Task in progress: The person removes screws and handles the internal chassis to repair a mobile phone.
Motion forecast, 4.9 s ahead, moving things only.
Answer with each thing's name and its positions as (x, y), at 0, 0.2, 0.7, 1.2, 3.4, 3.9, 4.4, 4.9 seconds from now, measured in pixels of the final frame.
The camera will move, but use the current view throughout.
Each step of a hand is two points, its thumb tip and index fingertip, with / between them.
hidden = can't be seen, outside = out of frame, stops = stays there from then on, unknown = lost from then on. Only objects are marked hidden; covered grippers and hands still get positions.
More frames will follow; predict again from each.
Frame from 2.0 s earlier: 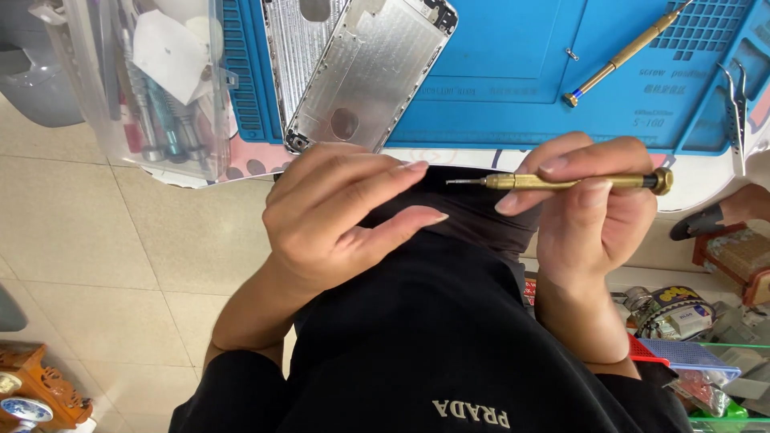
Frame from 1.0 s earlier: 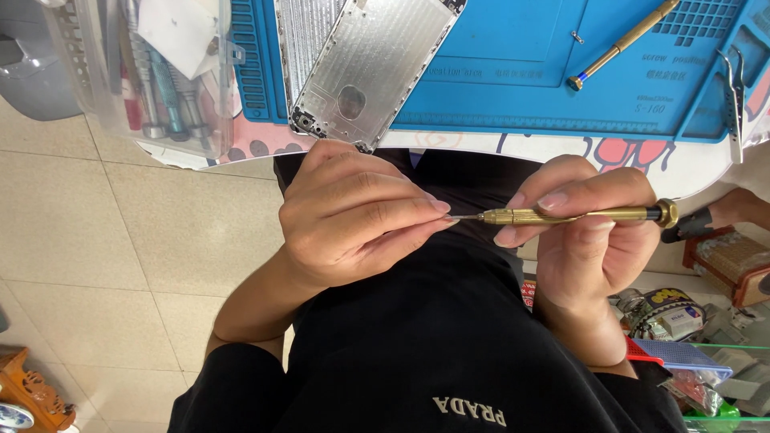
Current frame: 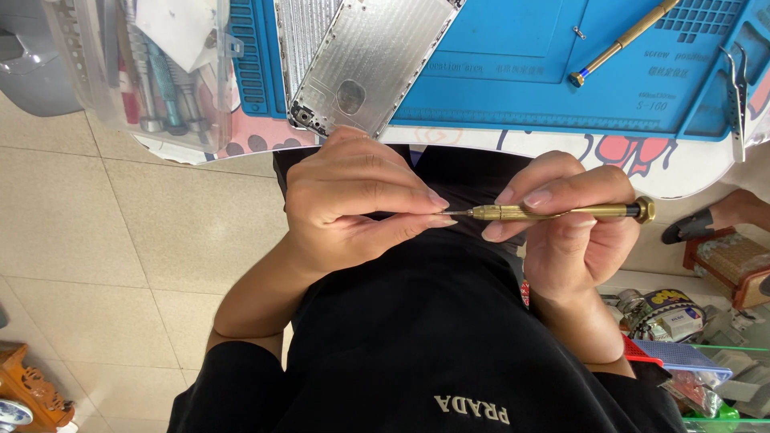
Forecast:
brass precision screwdriver: (553, 212) (553, 215) (556, 226) (531, 182) (442, 108) (442, 109) (437, 110) (426, 129)
empty silver phone back housing: (377, 52) (377, 52) (377, 52) (377, 52) (414, 86) (415, 80) (417, 84) (407, 89)
left hand: (443, 214)/(431, 204) (441, 222)/(431, 210) (449, 235)/(431, 199) (323, 108)/(319, 82) (352, 62)/(339, 64) (369, 56)/(355, 56) (368, 61)/(361, 51) (359, 75)/(365, 47)
right hand: (579, 224)/(544, 194) (579, 230)/(545, 196) (587, 249)/(552, 211) (551, 190)/(532, 172) (442, 110)/(435, 92) (439, 111)/(434, 94) (427, 112)/(431, 96) (409, 132)/(431, 116)

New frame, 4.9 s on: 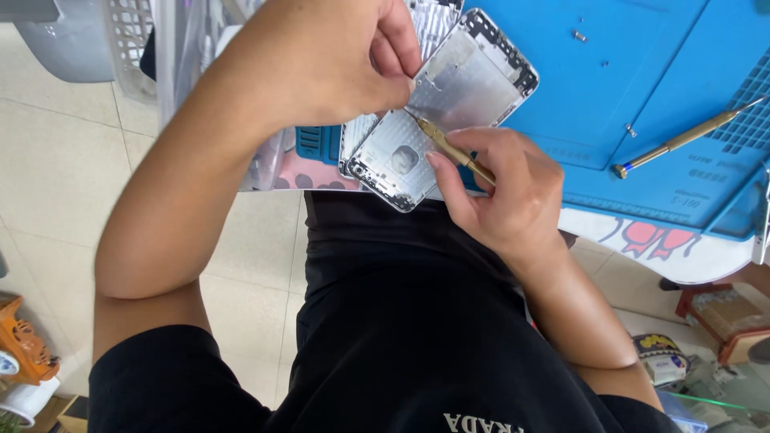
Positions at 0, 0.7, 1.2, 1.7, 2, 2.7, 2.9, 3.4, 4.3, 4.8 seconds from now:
brass precision screwdriver: (455, 150) (454, 149) (451, 149) (447, 146) (447, 146) (454, 136) (457, 133) (448, 127) stops
empty silver phone back housing: (442, 111) (443, 112) (441, 114) (436, 113) (436, 112) (432, 108) (432, 107) (432, 97) (433, 86) (435, 85)
left hand: (397, 93)/(404, 67) (397, 89)/(408, 65) (396, 87)/(403, 69) (392, 84)/(402, 72) (391, 85)/(401, 69) (392, 80)/(405, 59) (393, 80)/(405, 58) (397, 65)/(405, 41) (405, 49)/(409, 32) (401, 53)/(406, 35)
right hand: (437, 151)/(462, 139) (442, 143)/(459, 140) (434, 147)/(455, 135) (430, 142)/(449, 128) (430, 139)/(448, 131) (432, 124)/(447, 124) (435, 117)/(449, 123) (424, 124)/(446, 126) (428, 117)/(446, 117) (431, 119)/(449, 112)

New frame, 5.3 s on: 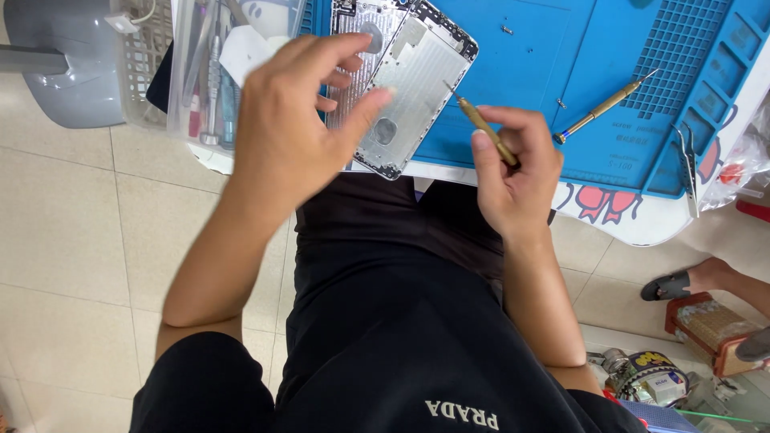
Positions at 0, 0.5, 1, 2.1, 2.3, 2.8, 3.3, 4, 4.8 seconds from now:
brass precision screwdriver: (488, 132) (519, 122) (642, 122) (509, 167) (511, 166) (590, 141) (613, 105) (598, 101) (632, 98)
empty silver phone back housing: (410, 90) (402, 99) (447, 165) (446, 149) (449, 147) (460, 142) (463, 141) (463, 143) (372, 189)
left hand: (390, 99)/(369, 37) (410, 170)/(341, 58) (405, 226)/(413, 124) (422, 210)/(424, 114) (419, 209)/(426, 116) (424, 203)/(421, 117) (433, 219)/(416, 118) (429, 202)/(408, 114) (317, 118)/(443, 151)
right hand: (481, 130)/(490, 114) (515, 128)/(529, 116) (617, 155)/(605, 147) (471, 184)/(492, 183) (478, 185)/(492, 185) (528, 155)/(541, 164) (568, 121)/(592, 109) (570, 121)/(584, 108) (569, 134)/(604, 107)

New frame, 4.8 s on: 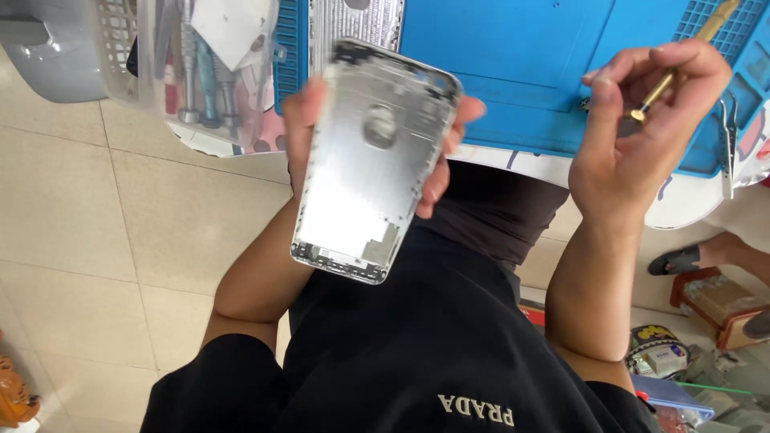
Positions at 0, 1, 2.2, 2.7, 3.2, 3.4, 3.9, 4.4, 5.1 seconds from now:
brass precision screwdriver: (688, 54) (458, 153) (561, 151) (595, 143) (598, 135) (598, 133) (615, 122) (617, 124) (605, 109)
empty silver phone back housing: (374, 162) (437, 258) (458, 258) (501, 241) (501, 227) (499, 224) (504, 211) stops
left hand: (308, 77)/(457, 118) (457, 172)/(464, 207) (459, 180)/(485, 226) (482, 229)/(491, 180) (466, 198)/(477, 174) (458, 198)/(466, 173) (459, 196)/(470, 172) (456, 202)/(459, 183) (447, 228)/(457, 161)
right hand: (604, 98)/(652, 65) (464, 215)/(446, 201) (524, 300)/(547, 191) (545, 261)/(591, 186) (539, 248)/(593, 178) (535, 241)/(593, 174) (547, 226)/(605, 166) (554, 218)/(608, 164) (579, 202)/(608, 152)

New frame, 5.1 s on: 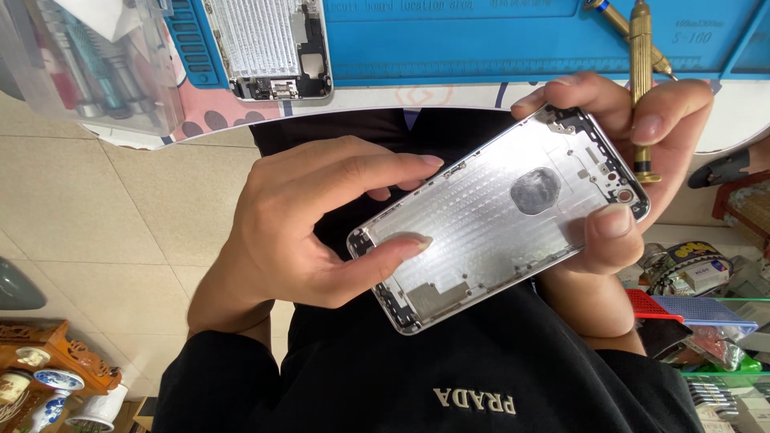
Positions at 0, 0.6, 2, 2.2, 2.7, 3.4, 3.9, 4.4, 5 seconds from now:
brass precision screwdriver: (641, 66) (652, 78) (640, 72) (640, 74) (647, 75) (653, 74) (647, 71) (666, 56) outside
empty silver phone back housing: (498, 219) (483, 215) (480, 203) (481, 204) (486, 203) (492, 202) (487, 208) (488, 219) (478, 185)
left hand: (426, 240)/(430, 159) (433, 234)/(433, 156) (441, 157)/(441, 149) (439, 160)/(446, 147) (438, 169)/(449, 150) (428, 165)/(453, 142) (443, 145)/(451, 142) (442, 154)/(453, 194) (430, 125)/(436, 166)
right hand: (597, 205)/(642, 124) (574, 222)/(641, 136) (548, 202)/(622, 137) (549, 203)/(627, 130) (552, 205)/(632, 133) (550, 206)/(636, 133) (554, 214)/(634, 135) (606, 291)/(634, 122) outside

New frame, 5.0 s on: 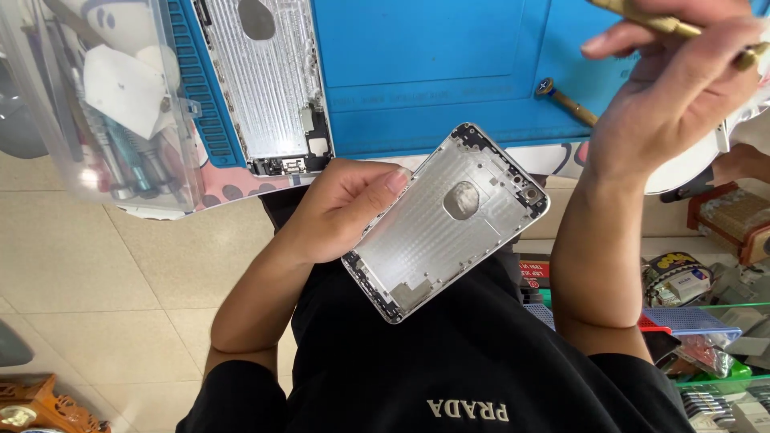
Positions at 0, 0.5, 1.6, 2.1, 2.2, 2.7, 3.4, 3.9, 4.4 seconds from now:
brass precision screwdriver: (668, 24) outside outside (600, 5) (597, 5) (569, 84) (568, 79) (572, 114) (554, 99)
left hand: (394, 178)/(406, 209) (399, 172)/(416, 205) (398, 171)/(411, 206) (400, 168)/(423, 195) (402, 168)/(420, 198) (403, 167)/(416, 201) (404, 174)/(417, 206) (406, 173)/(410, 211) (409, 174)/(420, 207)
right hand: (749, 59)/(669, 10) outside/(576, 3) (625, 4)/(560, 16) (627, 7)/outside (626, 4)/outside (553, 50)/(533, 44) (555, 52)/(520, 33) (556, 80)/(531, 55) (501, 113)/(523, 88)

